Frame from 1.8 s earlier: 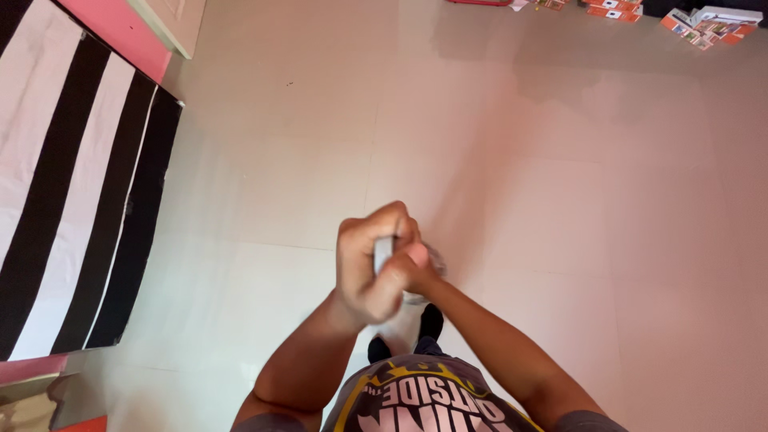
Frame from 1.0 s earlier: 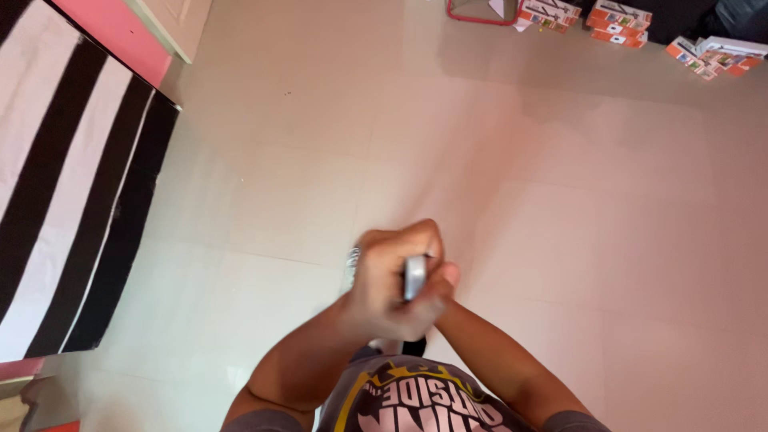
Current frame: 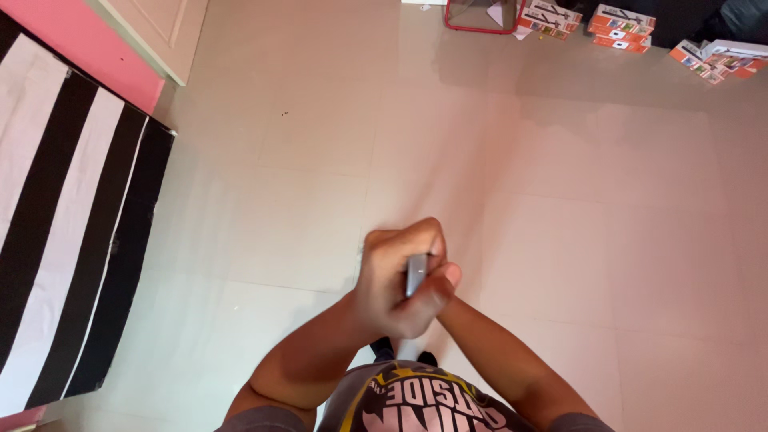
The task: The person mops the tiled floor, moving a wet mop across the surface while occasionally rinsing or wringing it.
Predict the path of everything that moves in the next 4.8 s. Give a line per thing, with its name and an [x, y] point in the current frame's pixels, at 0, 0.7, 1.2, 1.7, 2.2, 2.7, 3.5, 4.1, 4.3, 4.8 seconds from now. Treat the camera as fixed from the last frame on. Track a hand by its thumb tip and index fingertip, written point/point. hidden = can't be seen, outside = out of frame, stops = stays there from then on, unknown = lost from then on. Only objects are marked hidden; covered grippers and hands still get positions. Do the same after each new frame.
round string mop with grey handle: [416, 274] [409, 217] [405, 162] [489, 151] [441, 129] [475, 77] [435, 38] [418, 29] outside outside
left hand: [444, 268]/[416, 278] [441, 200]/[414, 220] [441, 110]/[426, 137] [538, 98]/[510, 117] [486, 53]/[471, 80] [501, 20]/[476, 34] outside outside outside outside
right hand: [466, 273]/[427, 274] [450, 212]/[416, 226] [430, 203]/[443, 210] [421, 154]/[411, 174] [446, 192]/[448, 181] [406, 102]/[402, 95] [393, 84]/[396, 83] [429, 94]/[432, 92] outside/[481, 8] [462, 46]/[474, 38]

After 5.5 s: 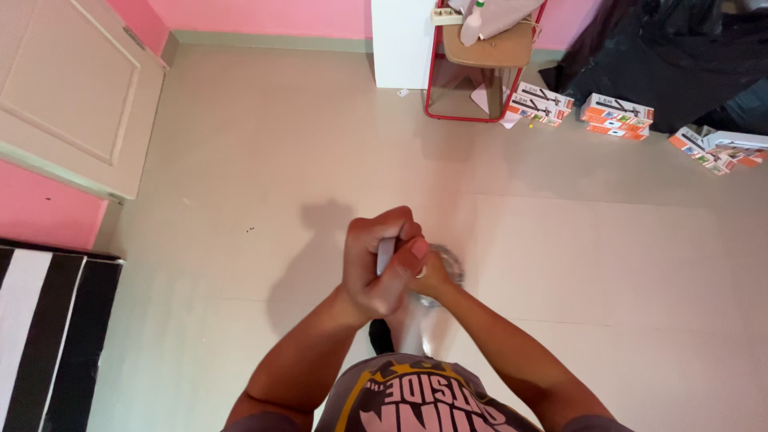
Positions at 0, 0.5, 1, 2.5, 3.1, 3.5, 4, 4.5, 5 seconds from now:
round string mop with grey handle: [385, 254] [415, 222] [409, 178] [456, 88] [397, 83] [427, 46] [460, 44] [482, 12] [456, 18]
left hand: [417, 242]/[396, 260] [443, 204]/[421, 219] [452, 125]/[437, 142] [492, 19]/[476, 30] outside outside outside outside outside
right hand: [384, 249]/[405, 257] [461, 217]/[425, 228] [437, 213]/[444, 210] [410, 124]/[411, 122] [404, 130]/[410, 127] [401, 98]/[408, 96] [462, 92]/[469, 89] [454, 69]/[459, 69] [471, 82]/[476, 79]

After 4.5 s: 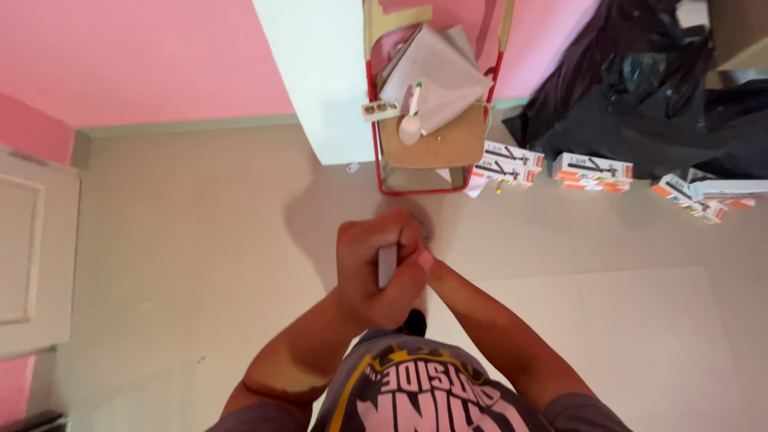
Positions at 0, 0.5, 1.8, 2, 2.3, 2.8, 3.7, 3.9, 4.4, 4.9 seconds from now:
round string mop with grey handle: [386, 264] [361, 242] [583, 233] [584, 227] [536, 223] [624, 250] [638, 283] [685, 307] [583, 307] [651, 372]
left hand: [421, 257]/[403, 266] [392, 223]/[374, 232] [711, 199]/[697, 205] [704, 201]/[688, 204] [645, 202]/[631, 207] outside/[758, 224] outside outside [748, 329]/[735, 339] outside
right hand: [379, 260]/[385, 258] [407, 247]/[412, 242] [501, 247]/[507, 244] [500, 248]/[505, 244] [524, 238]/[531, 236] [520, 252]/[523, 252] [562, 273]/[567, 270] [553, 294]/[557, 289] [562, 291]/[577, 288] [544, 337]/[552, 332]

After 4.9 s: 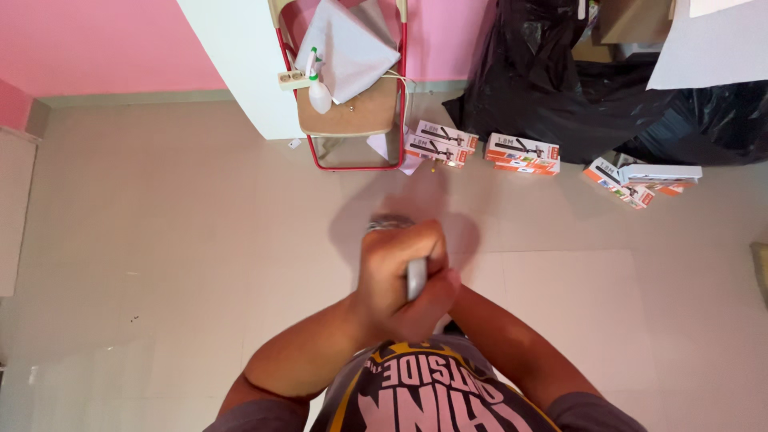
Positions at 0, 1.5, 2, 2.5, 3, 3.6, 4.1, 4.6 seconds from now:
round string mop with grey handle: [416, 277] [606, 268] [639, 115] [621, 195] [558, 237] [598, 209] [591, 256] [552, 268]
left hand: [443, 269]/[418, 277] [725, 251]/[714, 248] [697, 106]/[682, 87] [636, 205]/[640, 190] [614, 200]/[620, 190] [698, 160]/[710, 159] [666, 214]/[679, 213] [623, 253]/[639, 257]
right hand: [386, 269]/[395, 266] [527, 223]/[540, 232] [603, 146]/[583, 160] [613, 225]/[602, 214] [473, 256]/[467, 262] [568, 236]/[555, 243] [494, 274]/[485, 276] [537, 280]/[524, 284]

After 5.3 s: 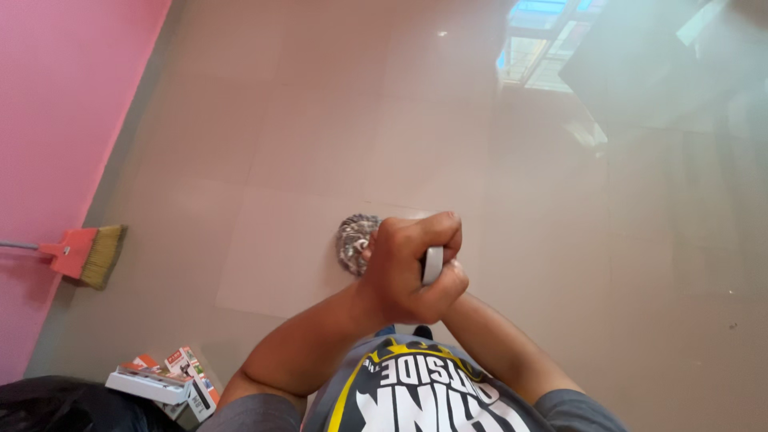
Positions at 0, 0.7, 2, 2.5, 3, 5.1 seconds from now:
round string mop with grey handle: [433, 264] [410, 209] [491, 79] [413, 69] [478, 28] outside
left hand: [446, 265]/[435, 261] [431, 173]/[422, 172] [517, 2]/outside outside outside outside
right hand: [372, 264]/[376, 256] [417, 221]/[424, 221] [405, 129]/[407, 123] [431, 123]/[435, 119] [429, 87]/[432, 86] outside

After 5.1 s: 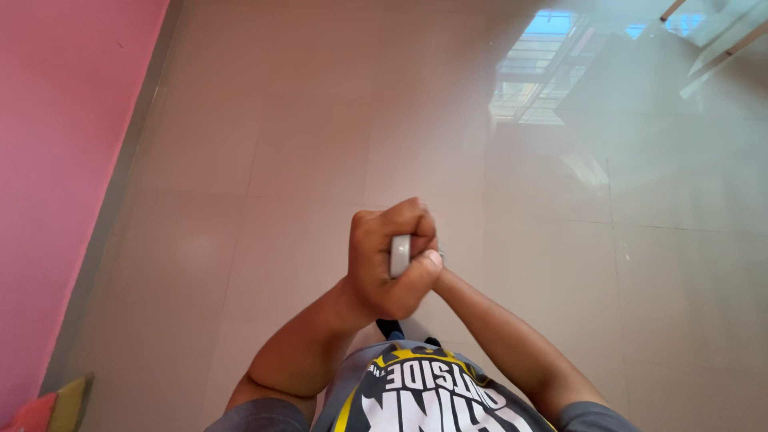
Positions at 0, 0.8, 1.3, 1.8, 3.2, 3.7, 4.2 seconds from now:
round string mop with grey handle: [400, 254] [446, 222] [422, 190] [531, 178] [388, 98] [439, 65] [416, 41]
left hand: [422, 255]/[411, 256] [470, 199]/[463, 194] [462, 156]/[452, 153] [567, 149]/[564, 136] [405, 31]/[394, 28] outside outside
right hand: [384, 248]/[390, 250] [396, 233]/[400, 227] [444, 213]/[450, 210] [427, 196]/[432, 193] [425, 146]/[432, 144] [395, 115]/[402, 112] [428, 105]/[435, 103]

